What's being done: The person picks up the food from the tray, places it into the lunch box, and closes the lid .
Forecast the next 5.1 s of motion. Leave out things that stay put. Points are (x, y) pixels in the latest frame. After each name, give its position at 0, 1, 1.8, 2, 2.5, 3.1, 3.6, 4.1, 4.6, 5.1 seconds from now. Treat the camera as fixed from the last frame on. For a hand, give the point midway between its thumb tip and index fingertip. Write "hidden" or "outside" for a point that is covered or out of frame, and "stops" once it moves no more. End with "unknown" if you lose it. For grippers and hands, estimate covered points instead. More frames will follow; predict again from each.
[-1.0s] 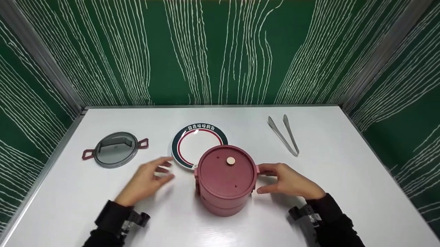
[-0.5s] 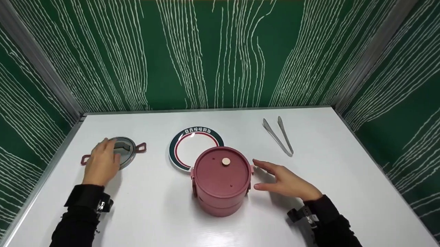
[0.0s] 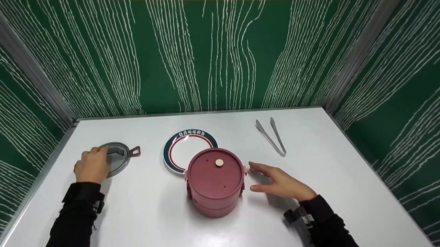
transparent gray lid with red latches: (112, 158) (123, 159) (172, 154) (188, 159) (217, 168) (219, 170) (219, 170) (218, 170) stops
left hand: (115, 152) (128, 150) (178, 143) (194, 146) (224, 155) (231, 159) (231, 159) (228, 156) (199, 168) (198, 169)
right hand: (259, 173) (261, 173) (259, 171) (257, 171) (254, 173) (254, 173) (254, 171) (257, 168) (255, 159) (249, 165)

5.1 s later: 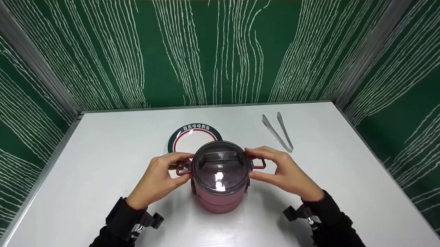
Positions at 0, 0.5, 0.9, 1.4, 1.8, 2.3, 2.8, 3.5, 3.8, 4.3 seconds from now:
left hand: (202, 164) (203, 165) (200, 151) (211, 147) (204, 143) (202, 145) (209, 149) stops
right hand: (255, 161) (258, 163) (258, 149) (247, 143) (249, 139) (247, 141) stops

